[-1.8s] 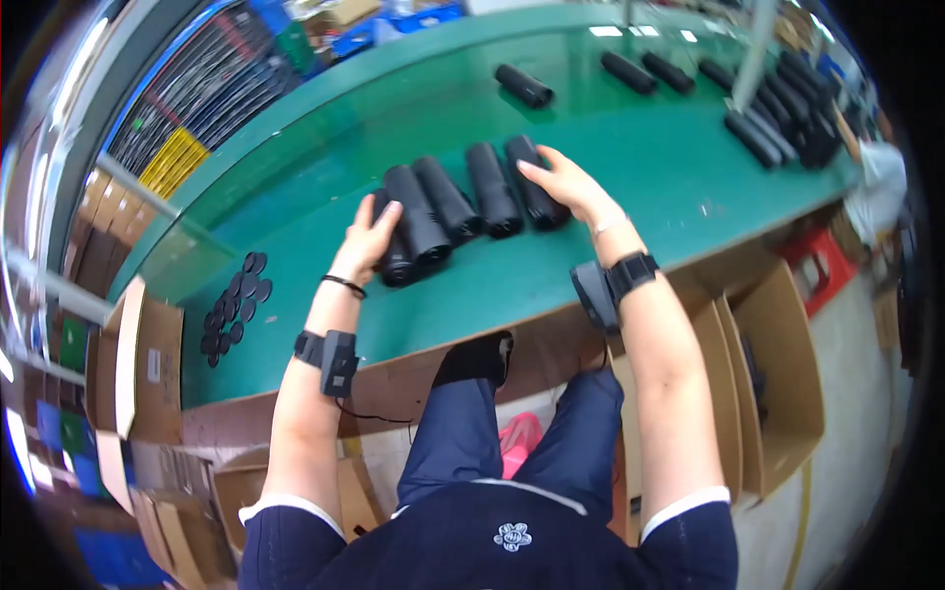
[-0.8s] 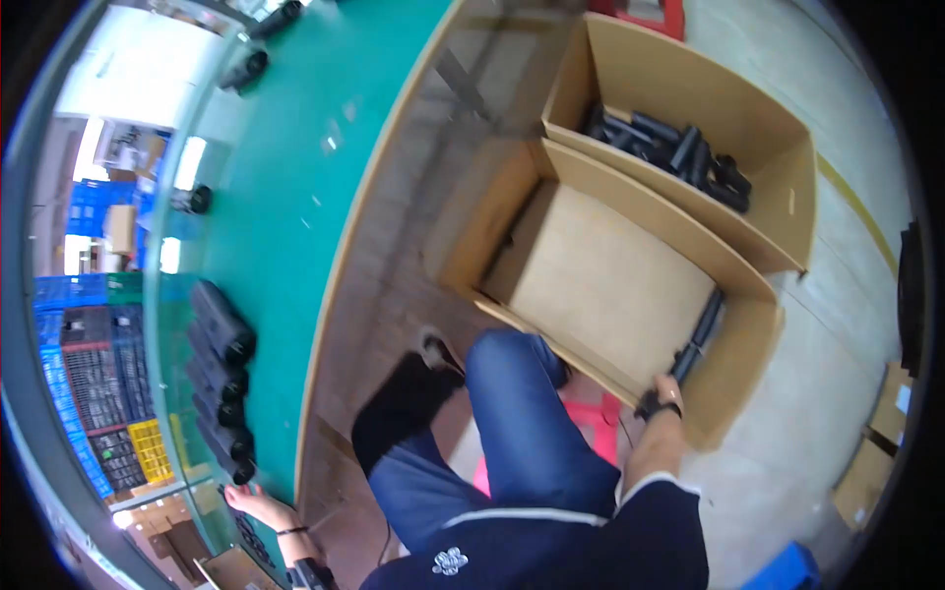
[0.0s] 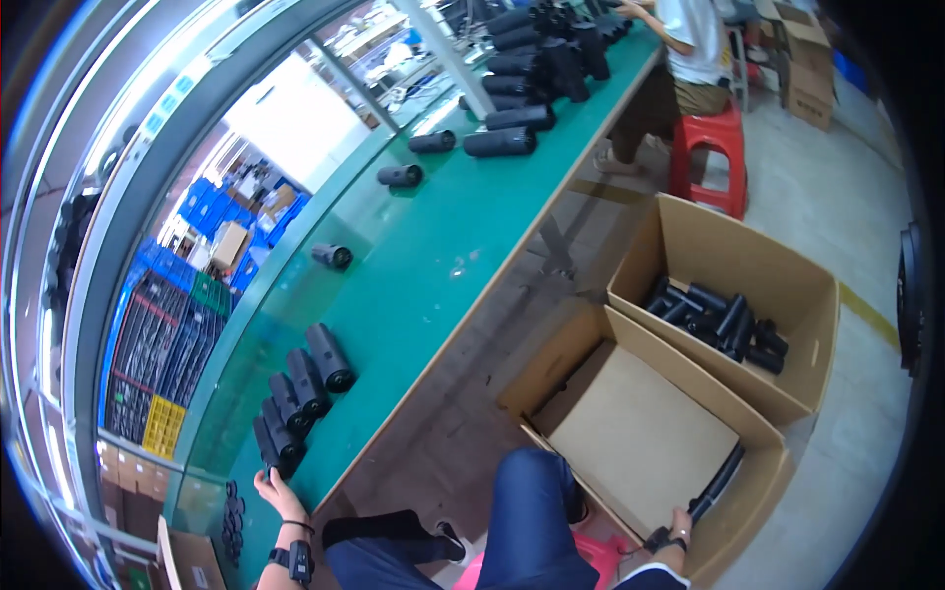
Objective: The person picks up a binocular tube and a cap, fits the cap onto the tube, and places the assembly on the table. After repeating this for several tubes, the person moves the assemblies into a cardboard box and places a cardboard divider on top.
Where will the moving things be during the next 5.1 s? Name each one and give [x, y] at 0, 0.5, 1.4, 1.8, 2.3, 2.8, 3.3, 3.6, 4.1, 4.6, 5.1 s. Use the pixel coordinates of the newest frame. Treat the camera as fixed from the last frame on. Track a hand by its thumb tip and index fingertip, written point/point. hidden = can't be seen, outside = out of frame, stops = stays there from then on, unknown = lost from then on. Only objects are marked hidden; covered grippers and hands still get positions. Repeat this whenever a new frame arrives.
cardboard divider sheet: [642, 440] [647, 434] [384, 364] [236, 466] [188, 564] outside outside outside outside outside outside
left hand: [271, 470]/[264, 470] [286, 476]/[270, 474] [273, 524]/[306, 487] [238, 566]/[244, 542] outside outside outside outside outside outside outside
right hand: [673, 510]/[675, 511] [739, 475]/[742, 454] [540, 568]/[522, 498] [269, 531]/[262, 509] outside/[249, 583] outside outside [277, 560]/[262, 559] [293, 550]/[266, 537] [295, 544]/[270, 528] [296, 542]/[271, 530]

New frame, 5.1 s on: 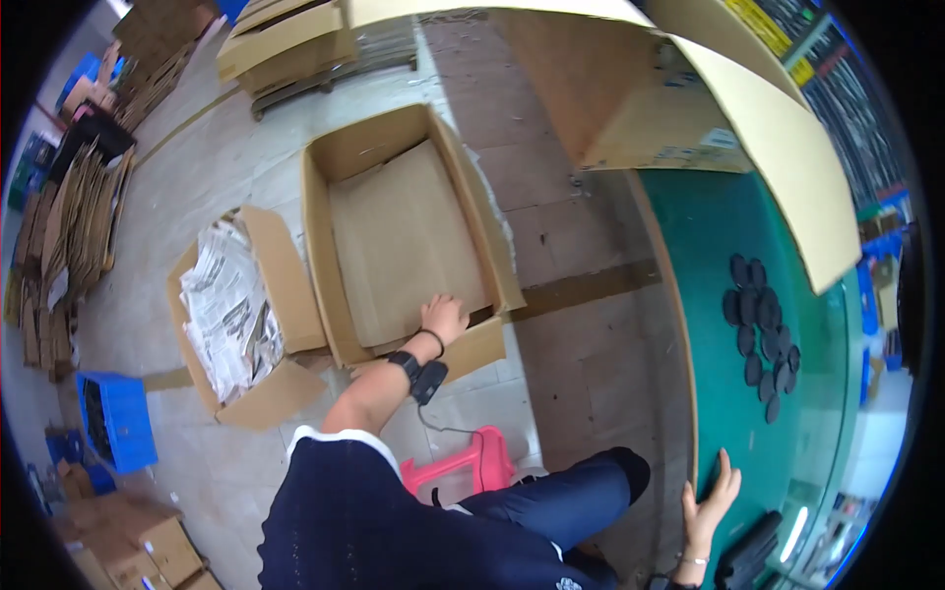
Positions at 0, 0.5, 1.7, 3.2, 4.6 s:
black binocular tube: [750, 540] [750, 540] [729, 561] [737, 558] [770, 584]
left hand: [465, 318]/[463, 311] [628, 389]/[644, 382] outside/[757, 578] outside/[768, 570] [721, 555]/[763, 525]
right hand: [690, 491]/[726, 456] [685, 481]/[723, 451] outside/[762, 575] [753, 589]/[760, 570] outside

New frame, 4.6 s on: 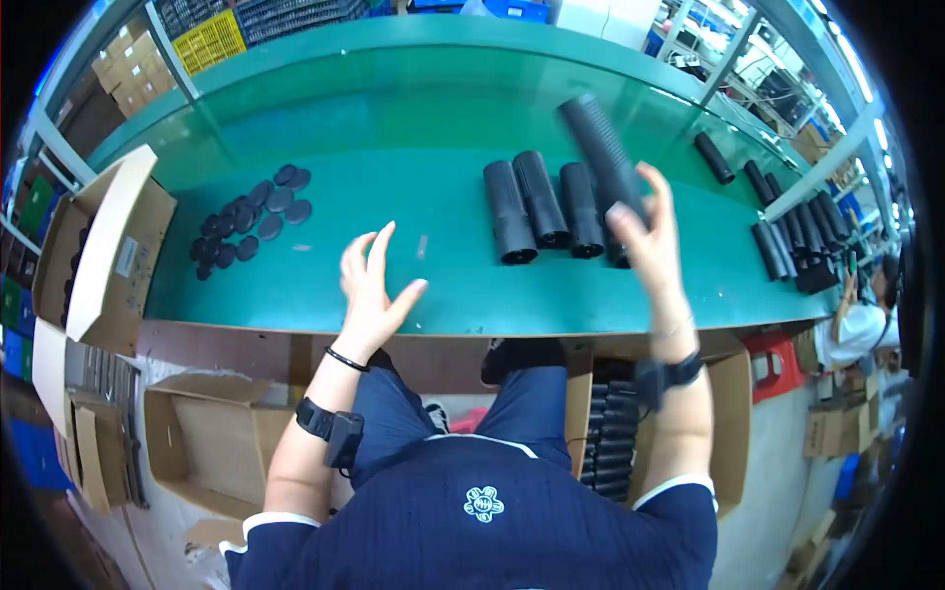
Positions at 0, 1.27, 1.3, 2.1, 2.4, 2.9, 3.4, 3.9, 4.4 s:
black binocular tube: [602, 159] [664, 137] stops
black binocular tube: [508, 211] [508, 211] [508, 211] [508, 211] [508, 211] [508, 211] [517, 205] [477, 190] [451, 220]
black binocular tube: [616, 248] [666, 223] [662, 232] [417, 266] [420, 272] [382, 321] [605, 157] [591, 109] [566, 100]
left hand: [419, 284]/[388, 225] [428, 268]/[414, 237] [446, 267]/[432, 233] [437, 273]/[436, 220] [454, 283]/[443, 227] [395, 330]/[420, 264] [499, 178]/[490, 169] [493, 213]/[488, 154] [455, 265]/[458, 195]
right hand: [619, 212]/[640, 170] [671, 190]/[678, 169] [671, 199]/[677, 165] [471, 246]/[456, 216] [472, 251]/[450, 229] [471, 340]/[462, 272] [611, 213]/[633, 170] [596, 132]/[608, 109] [489, 183]/[473, 182]

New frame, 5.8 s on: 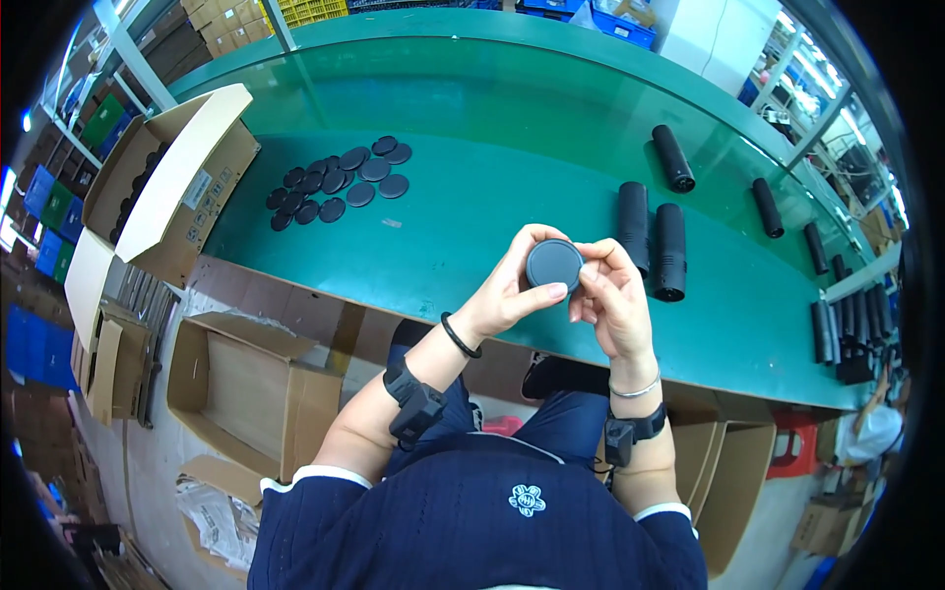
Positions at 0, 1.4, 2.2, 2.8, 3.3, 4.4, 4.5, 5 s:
black binocular tube: [552, 267] [597, 121] [694, 149] stops
black binocular tube: [632, 226] [632, 226] [525, 269] [516, 270] [532, 313] [602, 119] stops
black binocular tube: [669, 251] [669, 251] [669, 251] [669, 251] [669, 251] [671, 249] [664, 256] [556, 280]
left hand: [565, 292]/[563, 237] [476, 284]/[463, 264] [540, 306]/[525, 233] [523, 286]/[524, 232] [553, 342]/[549, 288] [482, 288]/[481, 276] [489, 276]/[491, 270] [553, 317]/[558, 247]
right hand: [586, 264]/[581, 253] [602, 135]/[617, 124] [552, 289]/[556, 241] [552, 257]/[530, 237] [563, 334]/[559, 278] [660, 228]/[691, 186] [657, 246]/[688, 207] [600, 277]/[581, 239]

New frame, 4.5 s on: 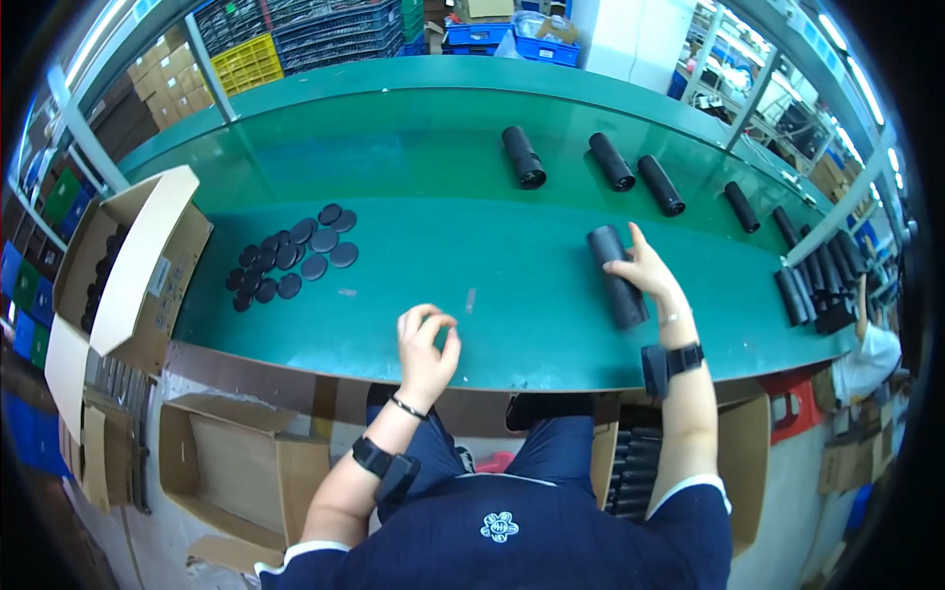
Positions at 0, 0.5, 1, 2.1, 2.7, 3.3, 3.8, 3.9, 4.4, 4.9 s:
black binocular tube: [617, 276] [511, 335] [515, 364] [470, 302] [486, 212] [504, 154] stops
left hand: [450, 332]/[451, 326] [516, 363]/[509, 297] [528, 385]/[517, 318] [438, 336]/[436, 268] [421, 320]/[406, 269] [437, 346]/[438, 323] [437, 336]/[434, 310] [437, 336]/[435, 311] [613, 448]/[631, 438] [653, 446]/[651, 444]
right hand: [609, 267]/[634, 221] [554, 317]/[529, 284] [541, 353]/[518, 324] [522, 327]/[505, 278] [509, 243]/[506, 200] [533, 188]/[544, 166] outside outside [622, 586]/[631, 585] [585, 543]/[588, 539]

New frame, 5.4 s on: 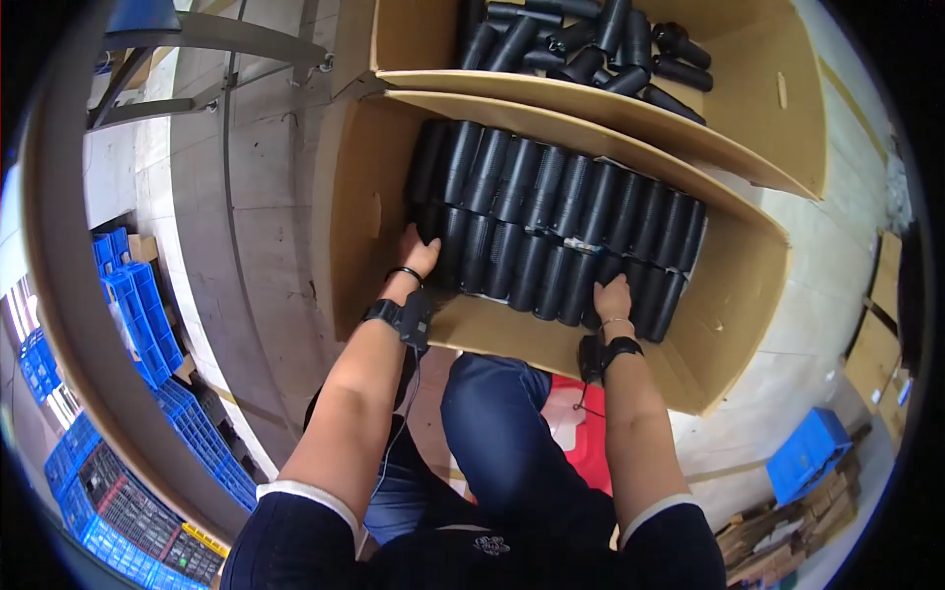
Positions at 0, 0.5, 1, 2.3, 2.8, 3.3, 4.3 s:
bunch of black binocular tubes: [520, 265] [520, 265] [503, 268] [503, 273] [501, 269] [500, 267] [566, 465]
left hand: [438, 243]/[417, 226] [439, 242]/[412, 224] [467, 234]/[442, 219] [487, 262]/[496, 251] [483, 254]/[496, 249] [479, 251]/[492, 244] [488, 431]/[560, 383]
right hand: [596, 285]/[619, 278] [600, 293]/[623, 280] [568, 276]/[591, 261] [549, 287]/[547, 254] [547, 279]/[540, 252] [545, 274]/[539, 255] [693, 326]/[643, 317]

